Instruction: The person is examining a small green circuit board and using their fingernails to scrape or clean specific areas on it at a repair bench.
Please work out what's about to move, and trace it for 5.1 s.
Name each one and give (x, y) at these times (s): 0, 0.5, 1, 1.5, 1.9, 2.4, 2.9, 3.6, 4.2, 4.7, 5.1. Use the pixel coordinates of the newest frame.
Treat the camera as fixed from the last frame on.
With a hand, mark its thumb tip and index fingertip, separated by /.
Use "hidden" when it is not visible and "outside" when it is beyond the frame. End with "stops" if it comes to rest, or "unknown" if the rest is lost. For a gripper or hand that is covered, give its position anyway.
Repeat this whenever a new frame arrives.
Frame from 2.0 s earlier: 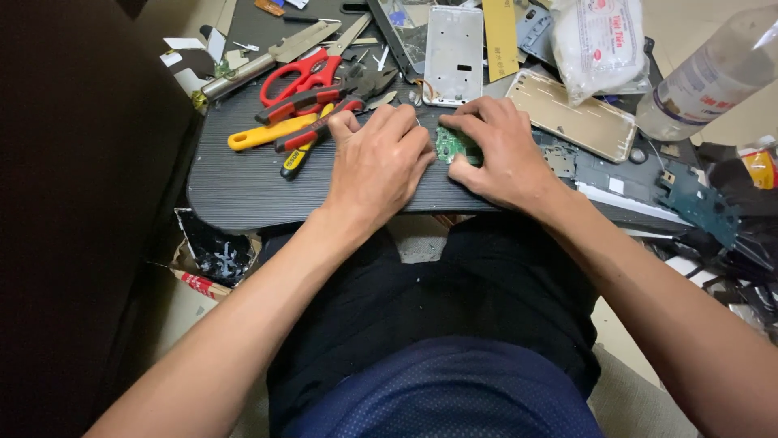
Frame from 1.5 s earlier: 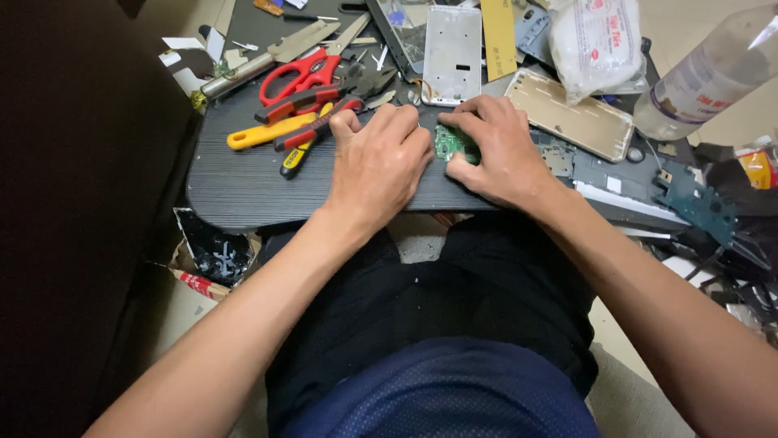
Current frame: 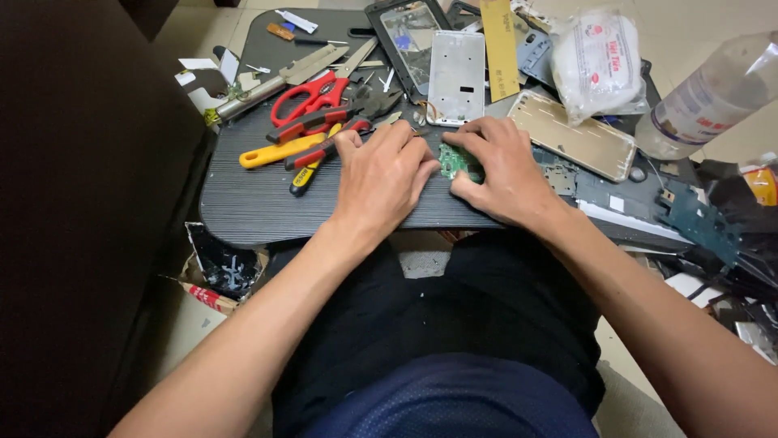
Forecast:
small green circuit board: (461, 163) (461, 164) (462, 163) (461, 162) (462, 163) (462, 162) (462, 162) (463, 160) (461, 159) (463, 163) (462, 182)
right hand: (456, 177)/(446, 140) (456, 177)/(448, 141) (459, 179)/(450, 141) (458, 177)/(449, 141) (459, 178)/(449, 141) (458, 178)/(449, 141) (458, 176)/(448, 140) (459, 174)/(450, 137) (455, 174)/(451, 135) (447, 171)/(462, 148) (445, 180)/(459, 149)

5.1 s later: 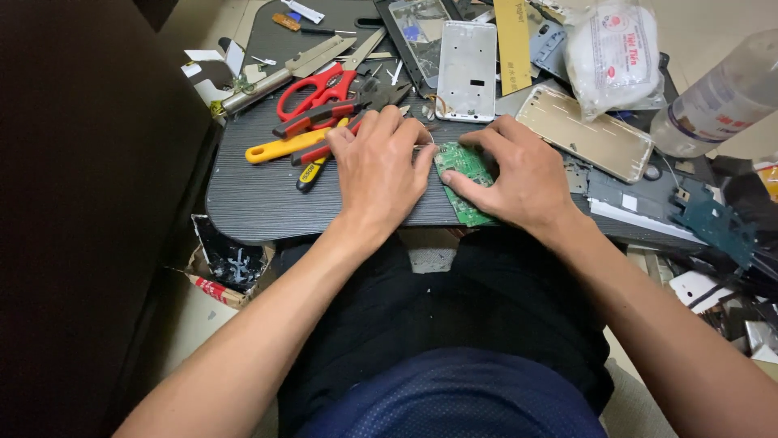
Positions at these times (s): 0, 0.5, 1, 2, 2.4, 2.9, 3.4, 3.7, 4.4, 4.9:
small green circuit board: (468, 178) (466, 175) (465, 173) (465, 173) (465, 173) (467, 172) (459, 179) (452, 178) stops
right hand: (450, 176)/(465, 143) (448, 174)/(462, 136) (446, 174)/(462, 134) (446, 175)/(459, 135) (446, 175)/(461, 135) (447, 174)/(461, 134) (467, 165)/(459, 137) (456, 160)/(472, 140) (468, 153)/(477, 143) (467, 153)/(477, 144)

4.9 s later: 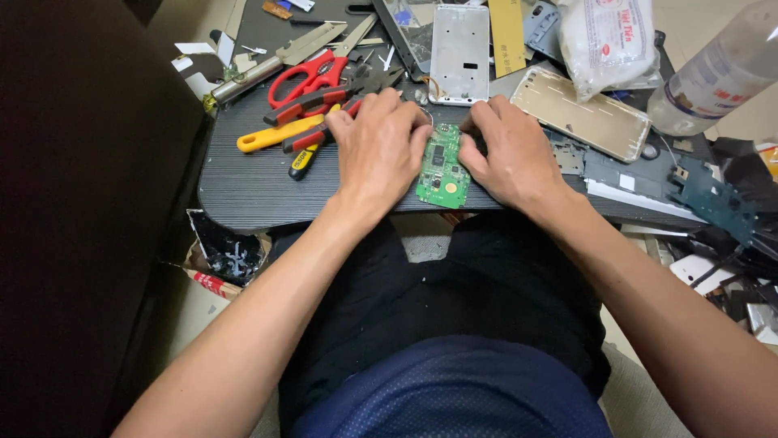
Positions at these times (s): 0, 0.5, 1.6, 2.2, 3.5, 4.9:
small green circuit board: (444, 167) (446, 167) (456, 164) (457, 166) stops
right hand: (462, 139)/(472, 130) (460, 139)/(477, 129) (469, 130)/(465, 120) (443, 147)/(450, 123) stops

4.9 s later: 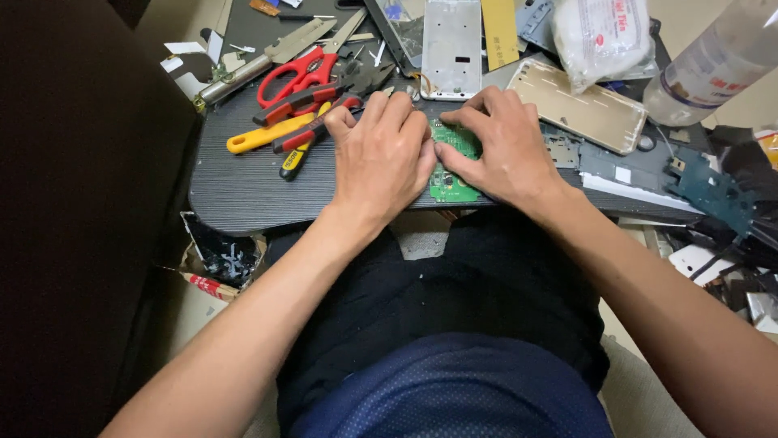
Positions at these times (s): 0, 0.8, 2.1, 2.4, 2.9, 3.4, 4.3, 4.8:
right hand: (438, 147)/(446, 118) (453, 134)/(447, 120) (443, 128)/(452, 115) stops

